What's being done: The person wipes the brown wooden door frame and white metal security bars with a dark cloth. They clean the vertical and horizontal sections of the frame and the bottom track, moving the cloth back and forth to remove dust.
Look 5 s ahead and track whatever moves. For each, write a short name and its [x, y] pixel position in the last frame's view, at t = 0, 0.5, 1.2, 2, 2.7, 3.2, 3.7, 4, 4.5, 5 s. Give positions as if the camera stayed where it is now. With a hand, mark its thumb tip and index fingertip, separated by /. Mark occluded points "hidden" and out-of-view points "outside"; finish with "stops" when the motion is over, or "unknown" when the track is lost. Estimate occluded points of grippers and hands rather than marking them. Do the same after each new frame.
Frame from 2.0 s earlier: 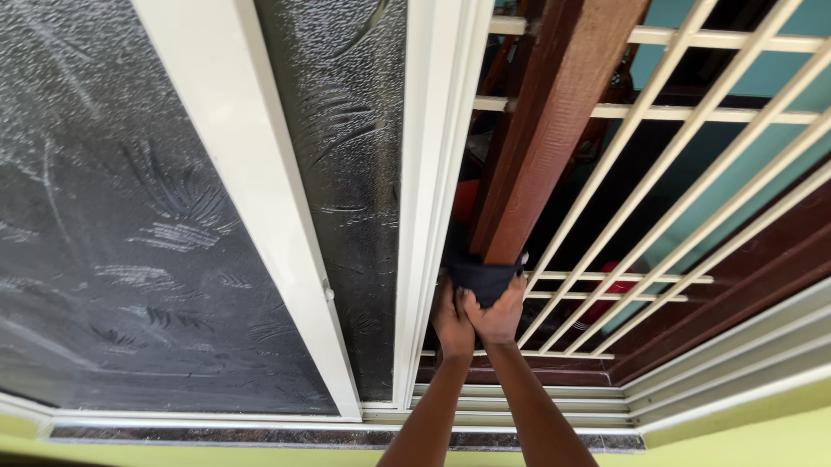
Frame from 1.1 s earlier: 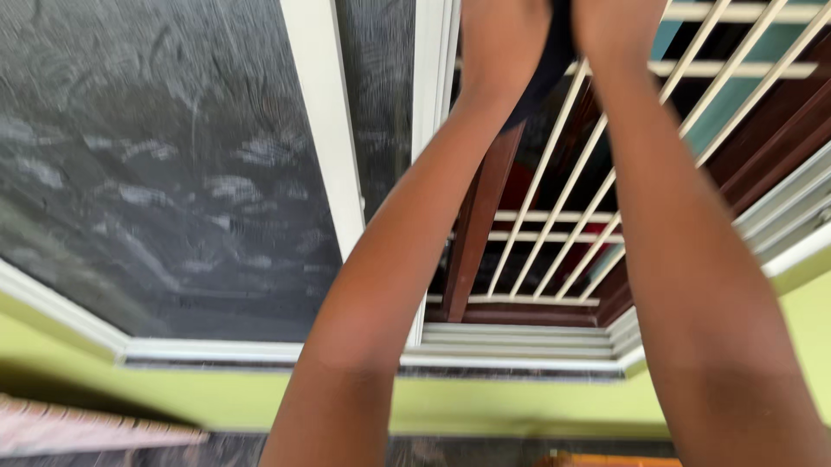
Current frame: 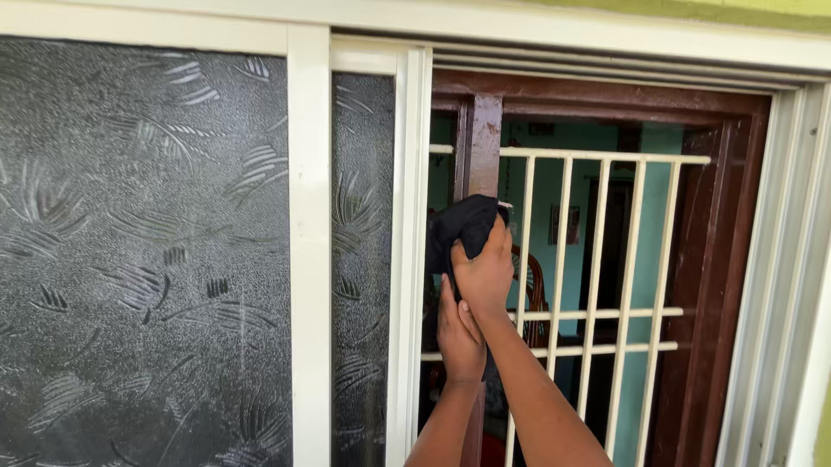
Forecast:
dark cloth: [465, 228] [458, 290] [456, 392] [463, 196] [467, 258] [457, 347] [454, 434] outside [500, 371] [477, 318]
left hand: [465, 300]/[443, 277] [482, 370]/[443, 339] [476, 462]/[437, 420] [454, 195]/[437, 194] [447, 267]/[435, 257] [457, 384]/[442, 366] outside/[435, 453] outside [473, 365]/[462, 349] [477, 334]/[455, 304]
right hand: [458, 242]/[498, 211] [455, 301]/[493, 271] [448, 399]/[486, 372] [460, 181]/[508, 144] [465, 245]/[508, 203] [456, 347]/[508, 298] [452, 432]/[494, 376] outside/[485, 427] [508, 333]/[546, 326] [482, 318]/[509, 298]

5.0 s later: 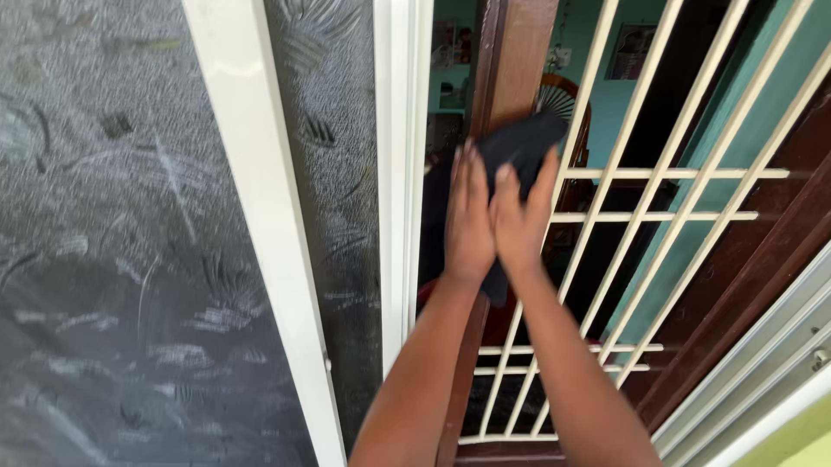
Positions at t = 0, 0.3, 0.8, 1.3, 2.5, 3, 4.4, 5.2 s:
dark cloth: [500, 169] [490, 244] [481, 342] outside [581, 68] outside [815, 8] outside
left hand: [497, 189]/[472, 150] [481, 258]/[462, 226] [476, 357]/[465, 342] [621, 55]/outside [577, 147]/[559, 138] outside [783, 67]/[816, 9] outside
right hand: [506, 169]/[548, 143] [489, 250]/[508, 225] [489, 344]/[488, 333] outside [570, 67]/[602, 53] outside [815, 7]/outside outside

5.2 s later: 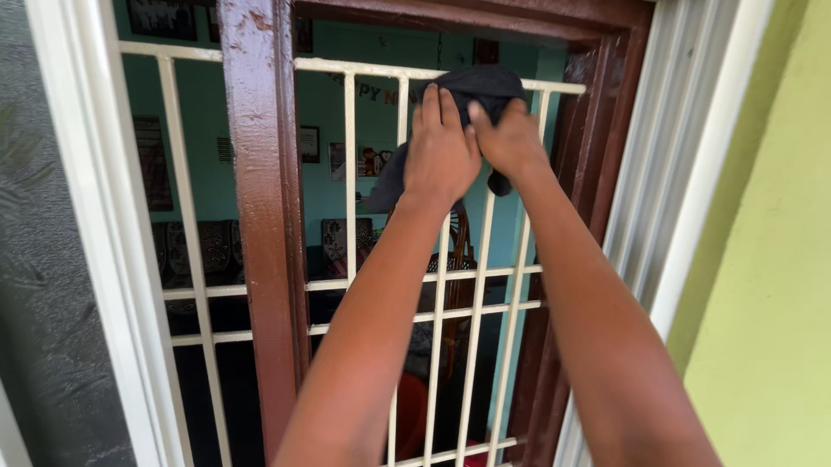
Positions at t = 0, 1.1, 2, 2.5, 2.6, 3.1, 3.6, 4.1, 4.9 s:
dark cloth: [467, 104] [458, 223] [423, 116] [415, 225] [413, 217] [375, 95] [371, 150] [370, 282] [342, 298]
left hand: [462, 115]/[443, 81] [428, 254]/[439, 229] [416, 135]/[387, 116] [413, 247]/[386, 225] [395, 238]/[391, 228] [372, 89]/[336, 78] [362, 165]/[344, 167] [351, 314]/[340, 294] [318, 315]/[319, 279]
right hand: [474, 100]/[512, 107] [462, 226]/[486, 222] [427, 111]/[441, 117] [419, 235]/[449, 235] [419, 228]/[451, 228] [381, 87]/[420, 96] [381, 151]/[411, 146] [392, 289]/[407, 266] [364, 287]/[392, 271]

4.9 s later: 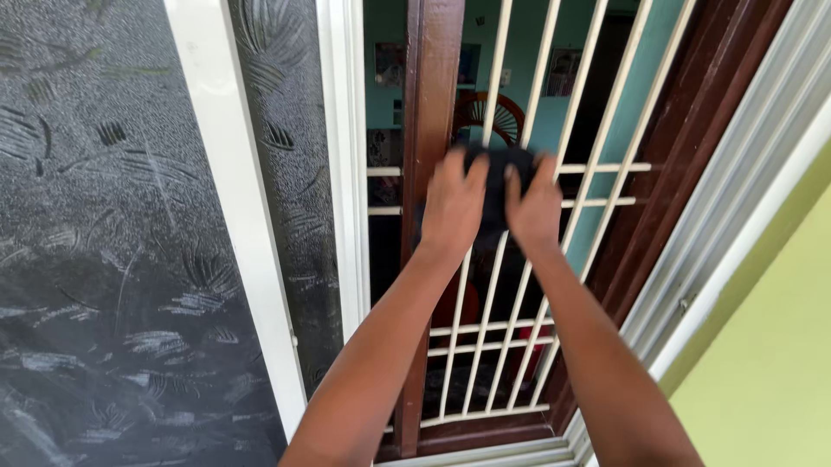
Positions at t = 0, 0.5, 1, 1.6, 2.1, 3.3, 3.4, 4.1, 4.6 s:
dark cloth: [495, 179] [453, 226] [439, 364] [502, 145] [486, 207] [514, 206] [515, 211] [556, 215] [561, 185]
left hand: [478, 191]/[479, 162] [443, 249]/[448, 218] [441, 369]/[436, 358] [497, 157]/[495, 126] [477, 234]/[483, 207] [520, 216]/[530, 184] [518, 221]/[526, 191] [543, 212]/[553, 186] [553, 211]/[567, 180]
right hand: [512, 171]/[535, 159] [475, 215]/[492, 196] [462, 363]/[463, 337] [509, 158]/[513, 126] [496, 229]/[498, 200] [531, 214]/[540, 185] [532, 216]/[539, 192] [570, 213]/[568, 175] [571, 191]/[587, 162]

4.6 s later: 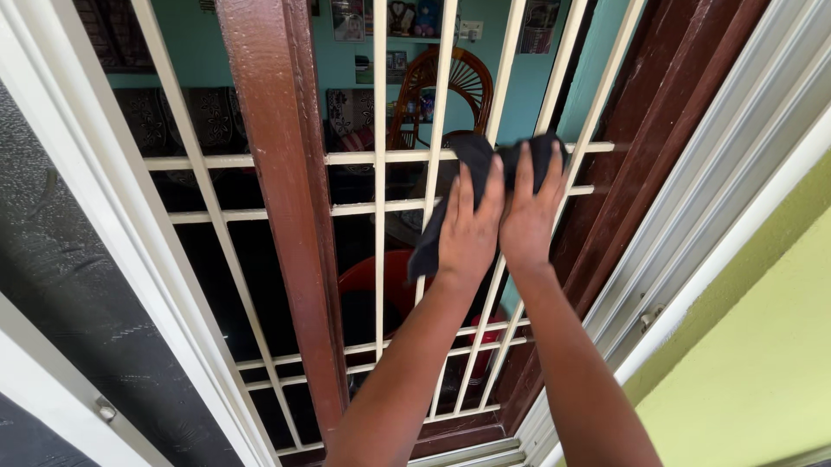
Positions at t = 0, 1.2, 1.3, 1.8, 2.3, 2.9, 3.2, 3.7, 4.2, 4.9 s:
dark cloth: [493, 176] [553, 158] [545, 185] [516, 304] [605, 185] [599, 212] [577, 318] [654, 132] [597, 243] [531, 393]
left hand: [486, 210]/[500, 170] [535, 184]/[550, 143] [525, 205]/[542, 168] [509, 312]/[506, 295] [561, 225]/[574, 185] [581, 287]/[570, 236] [549, 311]/[550, 290] [606, 193]/[600, 146] [565, 285]/[555, 258] [517, 360]/[523, 358]
right hand: [507, 184]/[526, 147] [562, 172]/[603, 135] [556, 198]/[588, 168] [536, 308]/[542, 290] [591, 180]/[608, 157] [579, 231]/[589, 188] [576, 285]/[572, 275] [612, 142]/[663, 90] [566, 253]/[600, 218] [539, 366]/[538, 339]

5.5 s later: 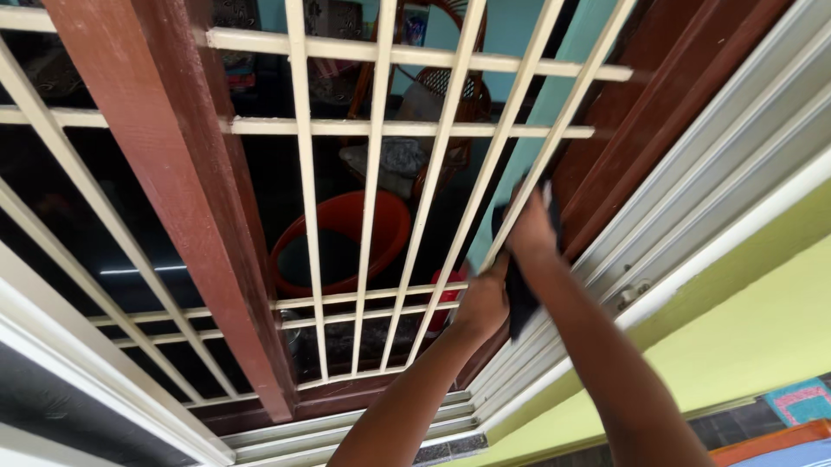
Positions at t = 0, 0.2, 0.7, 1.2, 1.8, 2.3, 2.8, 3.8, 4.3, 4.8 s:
dark cloth: [522, 266] [511, 287] [526, 289] [506, 308] [509, 201] [496, 212] [453, 295] [439, 230] [413, 286] [325, 169]
left hand: [499, 286]/[505, 257] [483, 325]/[486, 298] [470, 325]/[491, 302] [465, 314]/[476, 295] [466, 200]/[452, 180] [494, 196]/[472, 199] [450, 291]/[434, 283] [435, 218]/[415, 214] [413, 285]/[394, 277] [301, 159]/[288, 156]
right hand: [523, 225]/[519, 208] [497, 278]/[501, 263] [561, 277]/[550, 239] [513, 316]/[513, 277] [545, 179]/[577, 157] [514, 192]/[527, 188] [469, 288]/[495, 274] [456, 210]/[472, 212] [423, 283]/[454, 270] [341, 121]/[395, 127]

